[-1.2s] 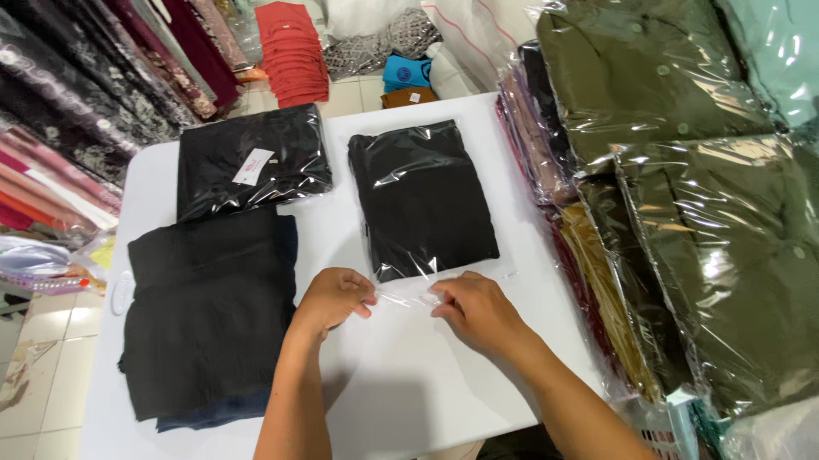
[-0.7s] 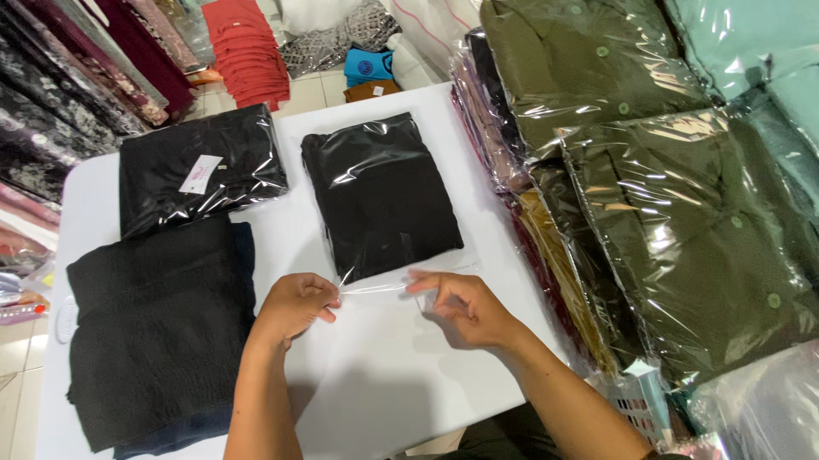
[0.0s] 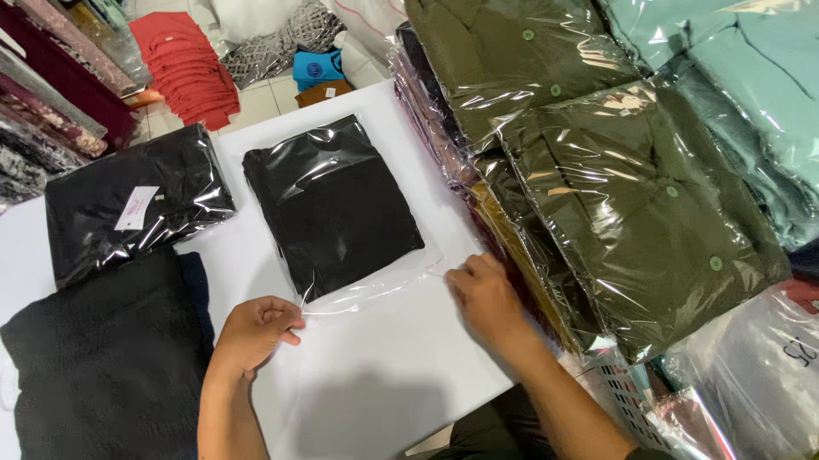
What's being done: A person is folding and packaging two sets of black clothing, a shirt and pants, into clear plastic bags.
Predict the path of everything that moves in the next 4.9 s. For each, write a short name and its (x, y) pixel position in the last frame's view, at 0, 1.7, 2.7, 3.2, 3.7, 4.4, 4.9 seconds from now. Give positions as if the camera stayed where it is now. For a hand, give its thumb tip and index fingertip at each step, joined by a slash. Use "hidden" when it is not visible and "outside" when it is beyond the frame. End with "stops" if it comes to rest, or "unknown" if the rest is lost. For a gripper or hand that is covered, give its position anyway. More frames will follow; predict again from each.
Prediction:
black garment in clear plastic bag: (333, 212) hidden (321, 212) (327, 253) (321, 265) (323, 265) (330, 262)
right hand: (454, 284)/(450, 290) (683, 384)/(672, 368) (608, 392)/(596, 370) (469, 311)/(429, 298) (434, 315)/(428, 321) (429, 296)/(425, 303) (431, 286)/(429, 289)

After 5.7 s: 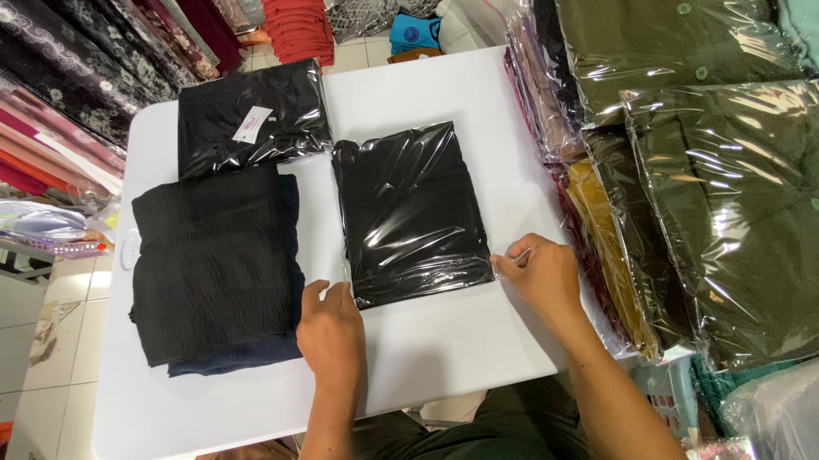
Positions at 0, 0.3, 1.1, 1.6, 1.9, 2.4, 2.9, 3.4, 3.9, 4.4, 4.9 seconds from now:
black garment in clear plastic bag: (412, 215) (411, 214) (410, 216) (416, 237) (412, 230) (416, 227) (429, 227) (395, 211) (441, 233) (446, 244) (437, 192)
left hand: (342, 294)/(346, 298) (340, 292)/(342, 296) (369, 302)/(357, 296) (387, 210)/(375, 178) (384, 199)/(372, 172) (375, 197)/(357, 171) (261, 193)/(278, 182) (283, 191)/(306, 197) (375, 223)/(368, 226) (384, 237)/(373, 238) (387, 234)/(376, 246)
right hand: (495, 262)/(512, 269) (496, 264)/(511, 265) (466, 300)/(469, 267) (413, 210)/(418, 164) (407, 195)/(422, 154) (405, 195)/(420, 162) (353, 234)/(382, 214) (396, 177)/(397, 178) (490, 205)/(501, 198) (488, 219)/(508, 201) (433, 154)/(435, 125)

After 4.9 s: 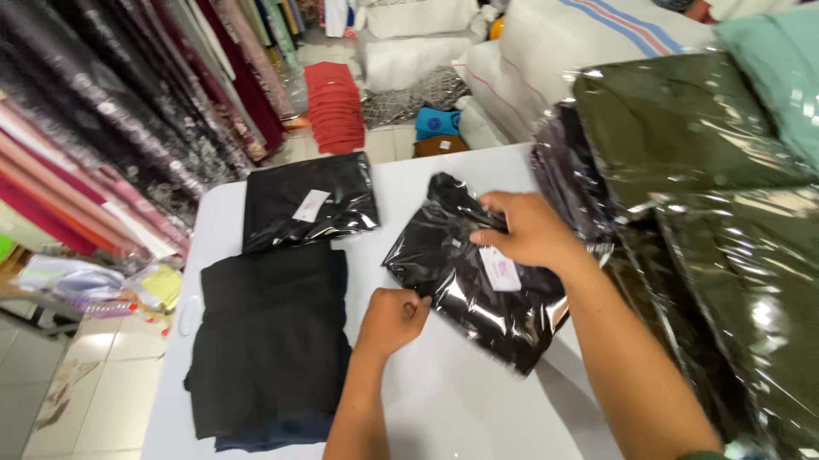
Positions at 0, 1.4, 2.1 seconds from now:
black garment in clear plastic bag: (476, 271) (308, 196) (324, 193)
left hand: (429, 309)/(418, 320) (379, 285)/(374, 294) (401, 282)/(390, 287)
right hand: (478, 238)/(480, 213) (283, 220)/(274, 185) (438, 256)/(448, 231)

